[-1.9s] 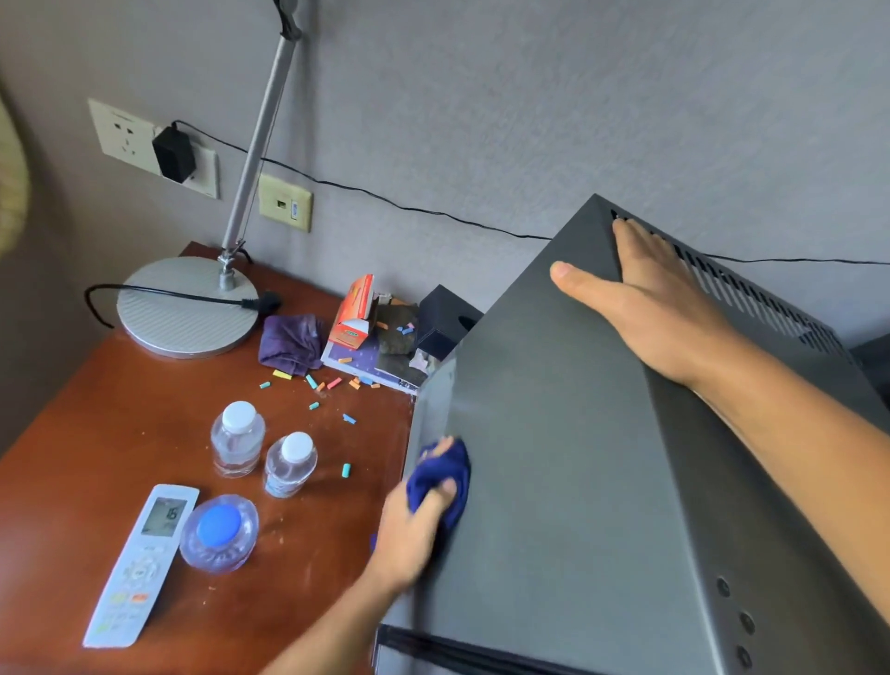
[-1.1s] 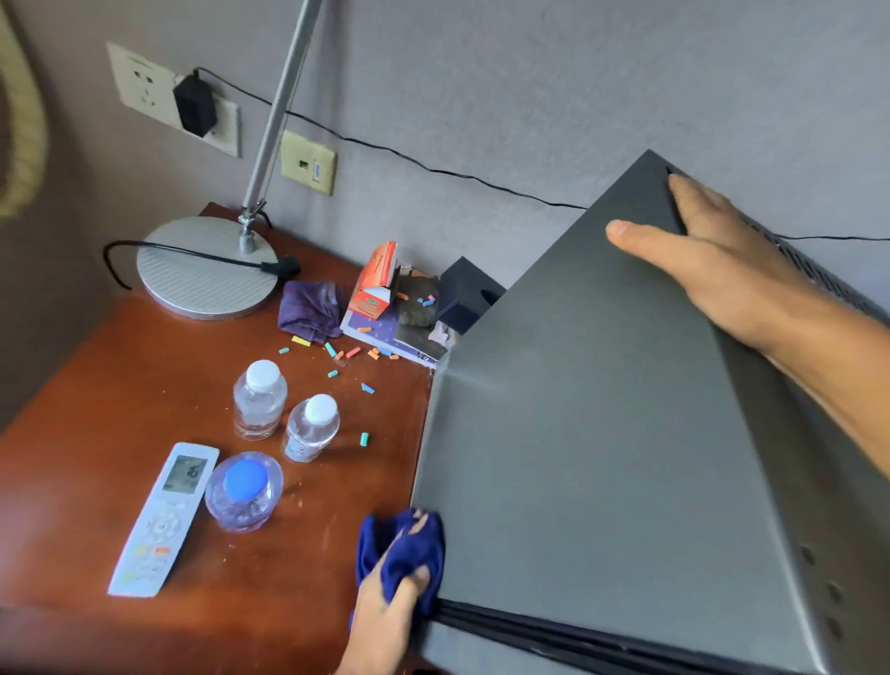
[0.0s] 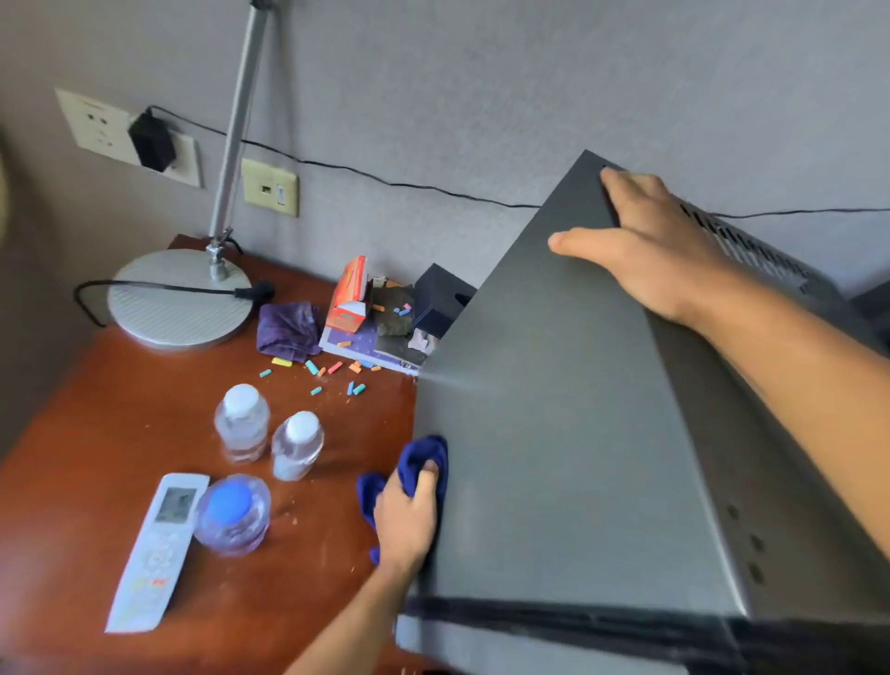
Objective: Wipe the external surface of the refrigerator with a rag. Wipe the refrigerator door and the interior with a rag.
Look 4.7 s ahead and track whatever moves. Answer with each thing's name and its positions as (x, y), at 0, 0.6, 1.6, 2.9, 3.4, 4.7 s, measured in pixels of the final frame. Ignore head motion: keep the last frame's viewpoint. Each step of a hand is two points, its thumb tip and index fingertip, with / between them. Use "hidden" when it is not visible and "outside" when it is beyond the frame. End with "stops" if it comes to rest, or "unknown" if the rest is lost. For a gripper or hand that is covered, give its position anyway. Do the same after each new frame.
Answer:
dark blue rag: (409, 480) (665, 625) (410, 638) outside outside outside
grey mini refrigerator door with blue shelves: (626, 646) (626, 646) (626, 646) (626, 646) (626, 646) (619, 600)
left hand: (426, 463)/(433, 484) (750, 661)/(709, 546) (414, 619)/(402, 596) outside outside outside
right hand: (554, 228)/(591, 180) (598, 232)/(606, 224) outside/(850, 549) outside/(830, 612) outside outside

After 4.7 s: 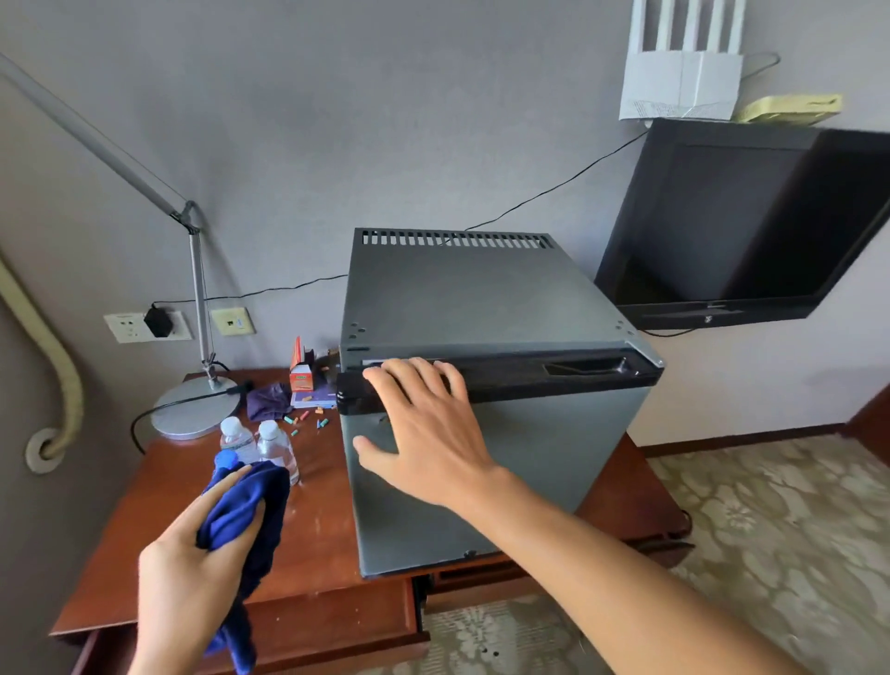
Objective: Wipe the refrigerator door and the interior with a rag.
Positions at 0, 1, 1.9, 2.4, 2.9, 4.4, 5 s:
dark blue rag: (245, 526) outside outside (877, 452) outside (799, 495) outside
grey mini refrigerator door with blue shelves: (494, 459) (817, 637) (826, 589) (775, 536) (780, 533) (796, 511) (798, 526)
left hand: (282, 504)/(276, 490) outside (788, 451)/(790, 413) (763, 393)/(748, 406) (795, 395)/(756, 405) (789, 385)/(752, 389) (799, 400)/(746, 400)
right hand: (359, 444)/(376, 379) outside outside (859, 445)/outside outside (721, 473)/(756, 486) outside

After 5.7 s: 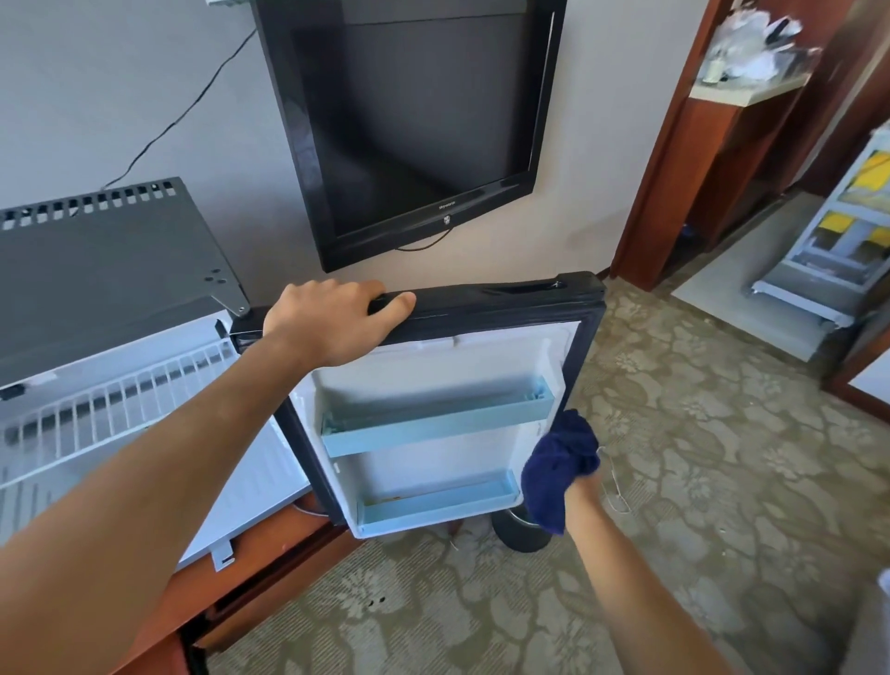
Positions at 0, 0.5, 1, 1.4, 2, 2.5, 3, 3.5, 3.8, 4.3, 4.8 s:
dark blue rag: (545, 435) (534, 465) (483, 511) (345, 547) (454, 510) (439, 535) (347, 517) (398, 488) (434, 493) (486, 481) (378, 526)
grey mini refrigerator door with blue shelves: (438, 411) (441, 406) (445, 386) (436, 404) (418, 430) (417, 436) (421, 435) (419, 423) (421, 415) (422, 415) (413, 418)
left hand: (410, 291)/(383, 307) (406, 291)/(378, 308) (405, 284)/(374, 309) (408, 297)/(379, 315) (407, 306)/(367, 333) (406, 312)/(371, 334) (405, 304)/(369, 330) (403, 300)/(368, 325) (403, 296)/(370, 318) (406, 295)/(368, 317) (354, 309)/(349, 296)

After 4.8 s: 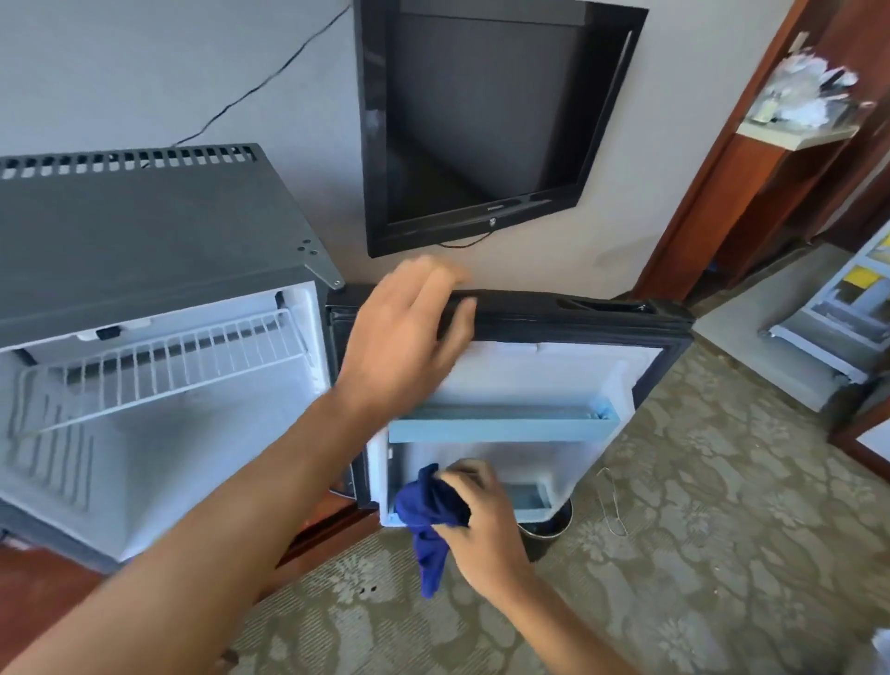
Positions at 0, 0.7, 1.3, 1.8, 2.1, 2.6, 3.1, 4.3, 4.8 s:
dark blue rag: (430, 515) (307, 400) (361, 510) (381, 528) (309, 376) (321, 413) (368, 539) (259, 591) (239, 459)
grey mini refrigerator door with blue shelves: (503, 413) (483, 419) (489, 404) (492, 396) (493, 401) (487, 396) (492, 395) (349, 453) (349, 453)
left hand: (460, 298)/(452, 285) (301, 402)/(294, 384) (372, 512)/(364, 515) (372, 521)/(396, 519) (325, 389)/(309, 377) (355, 445)/(345, 421) (376, 557)/(380, 542) (247, 588)/(248, 602) (211, 502)/(228, 496)
right hand: (442, 526)/(428, 481) (339, 276)/(377, 277) (330, 281)/(389, 309) (331, 283)/(384, 310) (329, 285)/(385, 311) (328, 285)/(388, 310) (333, 282)/(401, 313) (312, 450)/(294, 446) (284, 445)/(265, 436)

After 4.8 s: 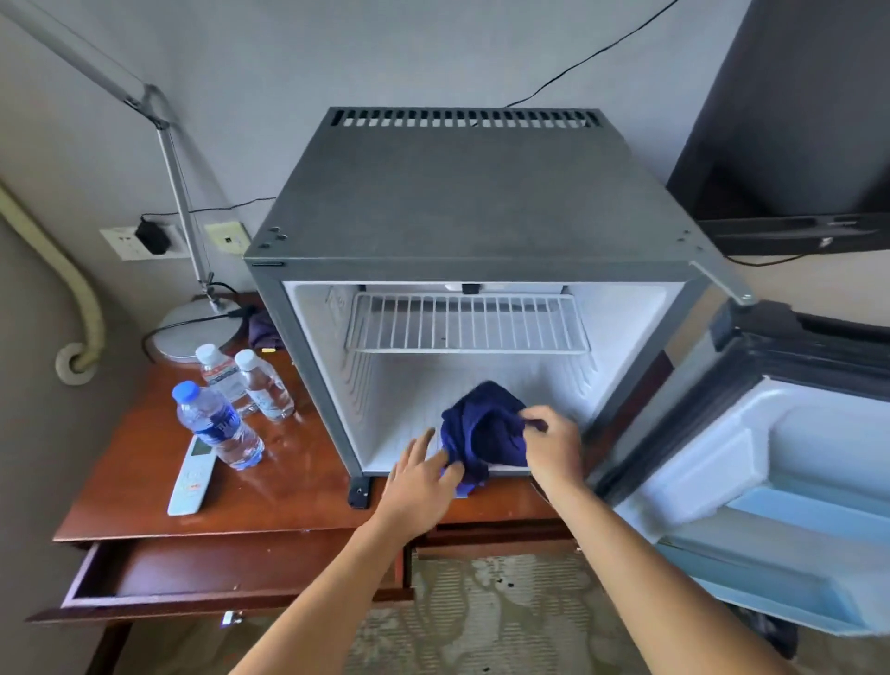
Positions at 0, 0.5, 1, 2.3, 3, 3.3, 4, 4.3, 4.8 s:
dark blue rag: (485, 431) (500, 472) (447, 412) (468, 407) (377, 434) (368, 416) (378, 424) (383, 454) (347, 329)
left hand: (459, 465)/(466, 461) (411, 508)/(403, 451) (399, 515)/(407, 461) (370, 574)/(377, 526) (354, 501)/(334, 431) (343, 494)/(337, 424) (331, 499)/(340, 432) (330, 497)/(346, 429) (317, 463)/(305, 381)
right hand: (528, 437)/(514, 420) (432, 479)/(450, 440) (416, 378)/(439, 380) (429, 386)/(463, 371) (367, 331)/(357, 338) (356, 385)/(359, 376) (370, 328)/(361, 336) (375, 390)/(369, 400) (330, 299)/(326, 292)

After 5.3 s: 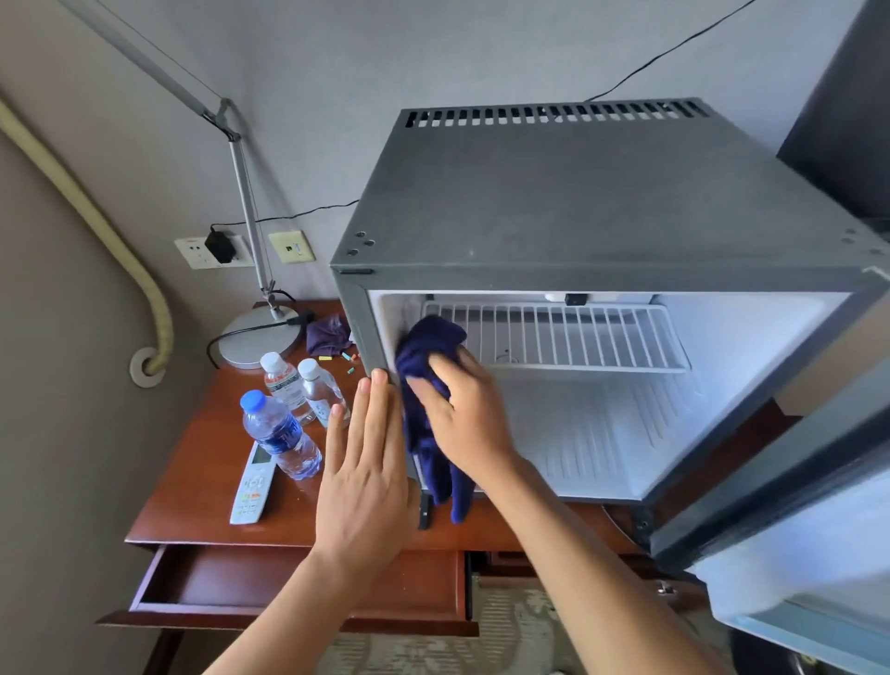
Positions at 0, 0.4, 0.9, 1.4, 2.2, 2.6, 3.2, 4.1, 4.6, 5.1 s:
dark blue rag: (432, 390) (547, 368) (512, 381) (514, 350) (618, 372) (625, 372) (700, 407) (635, 465) (619, 423) (616, 455)
left hand: (393, 468)/(381, 391) (472, 424)/(462, 345) (510, 376)/(503, 327) (552, 377)/(570, 354) (654, 383)/(680, 329) (640, 394)/(613, 333) (784, 355)/(761, 304) (674, 462)/(648, 416) (662, 382)/(650, 391) (633, 384)/(630, 387)
right hand: (420, 374)/(422, 369) (468, 338)/(466, 327) (574, 434)/(566, 379) (602, 480)/(592, 436) (638, 516)/(609, 488) (835, 367)/(768, 329) (708, 348)/(753, 210) (700, 364)/(750, 213) stops

